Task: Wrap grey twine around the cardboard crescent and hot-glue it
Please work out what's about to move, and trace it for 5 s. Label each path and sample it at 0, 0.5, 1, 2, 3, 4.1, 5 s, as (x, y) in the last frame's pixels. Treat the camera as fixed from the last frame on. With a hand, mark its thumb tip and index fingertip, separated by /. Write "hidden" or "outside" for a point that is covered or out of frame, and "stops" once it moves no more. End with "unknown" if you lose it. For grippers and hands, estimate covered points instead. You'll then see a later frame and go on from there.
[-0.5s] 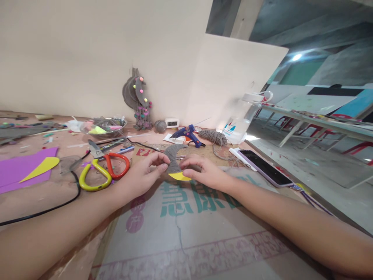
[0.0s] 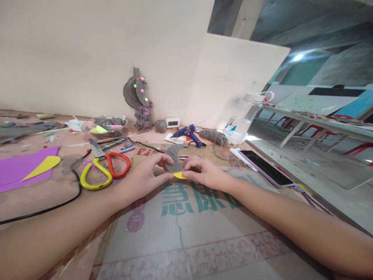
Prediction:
twine-wrapped yellow crescent: (175, 160) (175, 159) (171, 160) (170, 166) (167, 163) stops
pink thread snips: (184, 157) (184, 157) (184, 157) (217, 127) (175, 173) stops
left hand: (172, 175)/(172, 164) (170, 172)/(171, 165) (167, 158)/(170, 158) (167, 159)/(164, 169) (164, 161)/(158, 166) stops
right hand: (183, 173)/(186, 177) (183, 172)/(186, 176) (182, 174)/(184, 175) (214, 131)/(213, 128) (183, 173)/(174, 165) (181, 174)/(175, 169) (185, 173)/(176, 168)

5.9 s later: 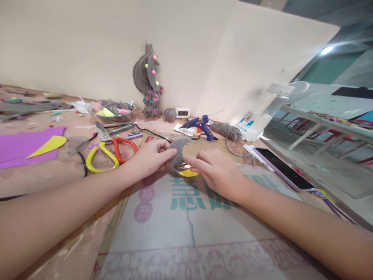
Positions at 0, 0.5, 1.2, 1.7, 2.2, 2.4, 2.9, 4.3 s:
pink thread snips: (185, 166) (183, 166) (185, 166) (190, 164) (196, 161) (189, 167) hidden (204, 151)
left hand: (176, 152)/(170, 157) (176, 153)/(170, 158) (176, 153)/(169, 157) (176, 153)/(170, 158) (177, 152)/(170, 157) (177, 152)/(170, 157) (177, 152)/(171, 158) (176, 140)/(170, 150)
right hand: (198, 166)/(187, 161) (198, 166)/(186, 162) (196, 167)/(186, 161) (197, 166)/(185, 162) (199, 165)/(192, 154) (196, 167)/(188, 159) (196, 167)/(185, 163) (199, 166)/(200, 161)

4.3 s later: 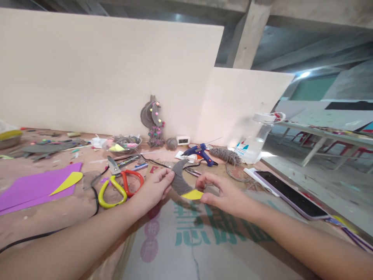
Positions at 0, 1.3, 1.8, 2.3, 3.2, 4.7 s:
blue hot glue gun: (199, 152) (199, 152) (199, 152) (199, 152) (217, 156) (213, 194)
right hand: (198, 197)/(199, 191) (231, 218)/(233, 218) (230, 178)/(232, 186) (211, 159)/(211, 150) (212, 167)/(207, 165) (204, 202)/(211, 198)

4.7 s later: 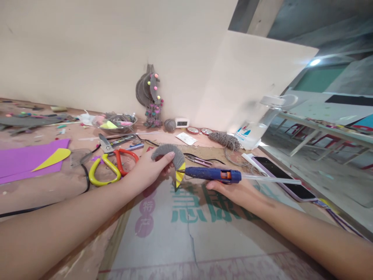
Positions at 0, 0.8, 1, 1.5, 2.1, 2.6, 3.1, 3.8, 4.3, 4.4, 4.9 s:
blue hot glue gun: (213, 175) (212, 176) (213, 176) (213, 175) (214, 173) (216, 171) (217, 169) (217, 168) (233, 150) (236, 141) (202, 130)
right hand: (204, 183)/(210, 179) (201, 185)/(213, 182) (203, 185)/(211, 181) (203, 183)/(212, 181) (204, 181)/(204, 172) (205, 176)/(206, 170) (207, 177)/(208, 171) (206, 173)/(209, 170) (222, 155)/(219, 165) (223, 146)/(219, 155) (198, 135)/(200, 135)

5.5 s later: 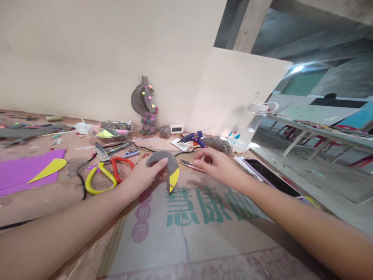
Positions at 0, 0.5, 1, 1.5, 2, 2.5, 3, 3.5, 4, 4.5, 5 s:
twine-wrapped yellow crescent: (171, 163) (172, 163) (174, 167) (176, 169) (177, 170) (176, 170) (176, 169) (176, 169) (179, 172) (178, 168) (176, 165)
grey twine strand: hidden (180, 183) (184, 175) (186, 174) (186, 175) (188, 171) (186, 176) (191, 176) (186, 176) (187, 176) (181, 182)
left hand: (170, 159)/(167, 166) (170, 160)/(167, 168) (171, 163)/(168, 171) (173, 166)/(170, 175) (174, 167)/(170, 177) (174, 165)/(170, 174) (173, 166)/(169, 175) (173, 166)/(169, 175) (176, 169)/(171, 177) (177, 171)/(169, 182) (177, 168)/(167, 180)
right hand: (195, 162)/(196, 162) (184, 184)/(183, 190) (188, 174)/(187, 178) (188, 173)/(187, 177) (188, 174)/(186, 178) (193, 169)/(189, 165) (196, 182)/(183, 185) (196, 170)/(192, 168) (187, 173)/(187, 180) (189, 170)/(184, 170) (188, 186)/(179, 182)

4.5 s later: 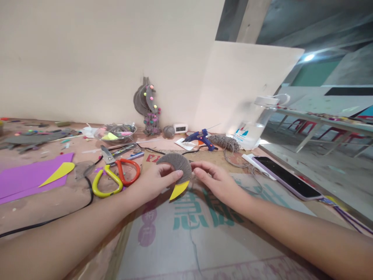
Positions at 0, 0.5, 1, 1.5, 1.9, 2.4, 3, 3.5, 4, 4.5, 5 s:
grey twine strand: (193, 177) (187, 183) (190, 183) (190, 180) (189, 182) (189, 180) (190, 178) (190, 180) (193, 176) stops
right hand: (195, 170)/(190, 171) (194, 187)/(185, 183) (194, 179)/(194, 185) (192, 178)/(194, 173) (188, 180)/(186, 181) (190, 179)/(191, 184) (192, 176)/(190, 182) (189, 179)/(189, 184) (193, 172)/(188, 173) (191, 176)/(192, 184) (193, 175)/(194, 175)

